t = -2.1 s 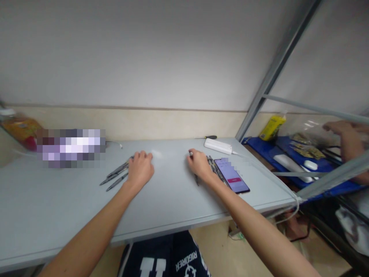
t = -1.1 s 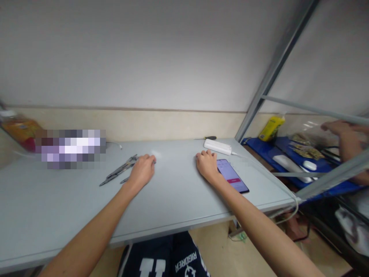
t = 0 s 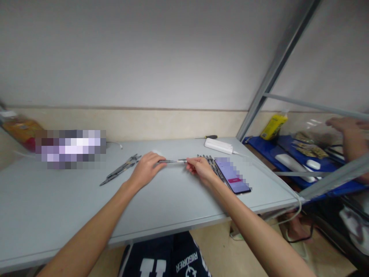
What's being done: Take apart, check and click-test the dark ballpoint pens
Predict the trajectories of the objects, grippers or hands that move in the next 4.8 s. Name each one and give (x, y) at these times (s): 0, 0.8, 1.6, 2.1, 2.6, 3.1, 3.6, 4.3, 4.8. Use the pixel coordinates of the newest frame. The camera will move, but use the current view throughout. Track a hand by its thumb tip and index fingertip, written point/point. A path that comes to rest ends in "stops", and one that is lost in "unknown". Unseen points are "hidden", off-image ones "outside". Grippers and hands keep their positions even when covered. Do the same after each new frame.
dark ballpoint pen: (172, 161) (173, 170) (173, 169) (176, 168) (175, 166) (173, 164) (173, 160) (171, 157) (170, 156)
left hand: (166, 164)/(166, 162) (169, 171)/(170, 170) (173, 170)/(169, 171) (171, 166)/(172, 172) (169, 165)/(171, 165) (167, 160)/(165, 169) (163, 156)/(160, 158) stops
right hand: (187, 159)/(186, 166) (172, 175)/(177, 181) (178, 168)/(180, 170) (182, 167)/(183, 169) (181, 167)/(183, 168) (176, 167)/(182, 165) (183, 161)/(184, 156) (184, 159)/(183, 156) (185, 156)/(183, 155)

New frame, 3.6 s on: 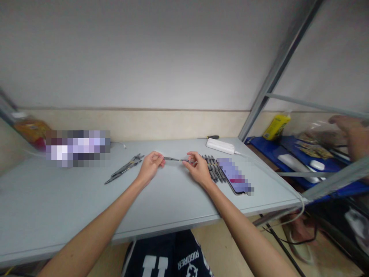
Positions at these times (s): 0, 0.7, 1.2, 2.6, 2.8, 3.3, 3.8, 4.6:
dark ballpoint pen: (175, 159) (174, 157) (173, 156) (165, 152) (165, 152) (170, 157) (173, 158) (175, 159)
left hand: (165, 156)/(163, 158) (164, 155)/(161, 157) (163, 155)/(160, 157) (157, 151)/(156, 153) (157, 151)/(156, 153) (162, 154)/(161, 157) (163, 156)/(161, 158) (165, 158)/(162, 158)
right hand: (185, 161)/(186, 156) (186, 159)/(185, 156) (187, 156)/(185, 155) (191, 155)/(192, 152) (192, 154)/(192, 152) (187, 157)/(187, 154) (184, 161)/(184, 162) (188, 156)/(185, 165)

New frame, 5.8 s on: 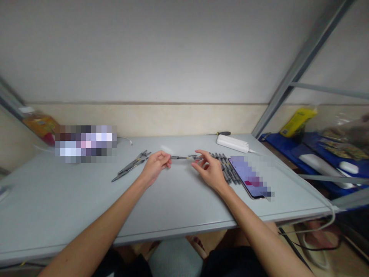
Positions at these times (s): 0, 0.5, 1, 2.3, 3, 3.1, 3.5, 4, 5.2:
dark ballpoint pen: (182, 158) (182, 161) (185, 162) (180, 170) (181, 162) (186, 158) (194, 152) (198, 154) (202, 150)
left hand: (172, 156)/(169, 158) (174, 158)/(170, 161) (177, 161)/(175, 164) (171, 160)/(168, 171) (172, 159)/(172, 167) (175, 161)/(174, 169) (182, 168)/(181, 173) (179, 166)/(176, 170) (167, 162)/(165, 166)
right hand: (193, 163)/(194, 153) (193, 162)/(195, 170) (195, 160)/(196, 170) (185, 169)/(193, 181) (188, 159)/(192, 167) (196, 151)/(197, 160) (206, 137)/(199, 143) (206, 128)/(206, 142) (210, 126)/(210, 141)

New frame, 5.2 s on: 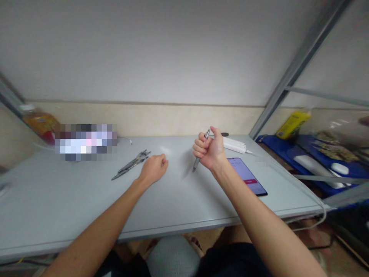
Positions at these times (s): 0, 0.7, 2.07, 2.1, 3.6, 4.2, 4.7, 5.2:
dark ballpoint pen: (201, 150) (200, 152) (200, 155) (200, 155) (200, 155) (196, 155) (201, 161) hidden
right hand: (209, 127)/(209, 141) (207, 129)/(208, 142) (204, 132)/(206, 143) (203, 133)/(206, 143) (206, 132)/(206, 143) (198, 140)/(192, 141) (197, 157)/(198, 158) (207, 156)/(208, 155)

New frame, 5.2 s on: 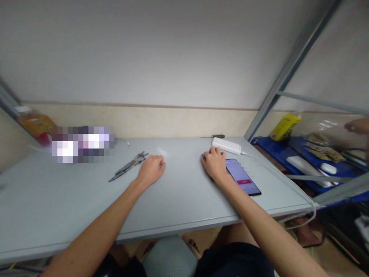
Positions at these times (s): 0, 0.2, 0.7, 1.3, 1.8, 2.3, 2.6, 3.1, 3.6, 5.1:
dark ballpoint pen: (129, 168) (129, 168) (129, 168) (133, 171) (164, 171) (178, 162) (178, 169) (175, 172) (175, 171) (179, 159)
left hand: (164, 162)/(162, 166) (160, 160)/(159, 160) (149, 160)/(149, 157) (148, 163)/(154, 160) (177, 168)/(178, 165) (174, 165)/(172, 166) (175, 172)/(177, 171) (170, 170)/(171, 174) (173, 173)/(170, 177) (173, 156)/(172, 159)
right hand: (203, 158)/(205, 157) (204, 159)/(206, 156) (194, 160)/(194, 157) (180, 168)/(179, 168) (176, 172)/(176, 173) (186, 162)/(186, 166) (182, 171)/(178, 166) (173, 174)/(178, 176) (179, 170)/(178, 172) (187, 163)/(187, 163)

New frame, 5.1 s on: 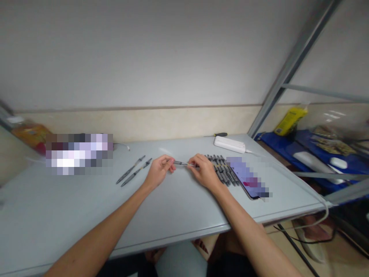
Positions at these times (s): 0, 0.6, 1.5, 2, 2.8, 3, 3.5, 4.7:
dark ballpoint pen: (181, 163) (180, 160) (178, 161) (176, 162) (170, 159) (170, 160) (170, 159) (175, 162)
left hand: (175, 160)/(175, 162) (170, 158)/(168, 161) (165, 155)/(164, 165) (162, 155)/(158, 169) (157, 154)/(154, 166) (158, 155)/(155, 167) (157, 154)/(154, 166) (162, 155)/(157, 170)
right hand: (189, 165)/(189, 166) (189, 161)/(189, 158) (191, 163)/(190, 159) (190, 166)/(188, 160) (198, 156)/(198, 155) (196, 158)/(195, 156) (198, 157)/(196, 155) (190, 163)/(188, 158)

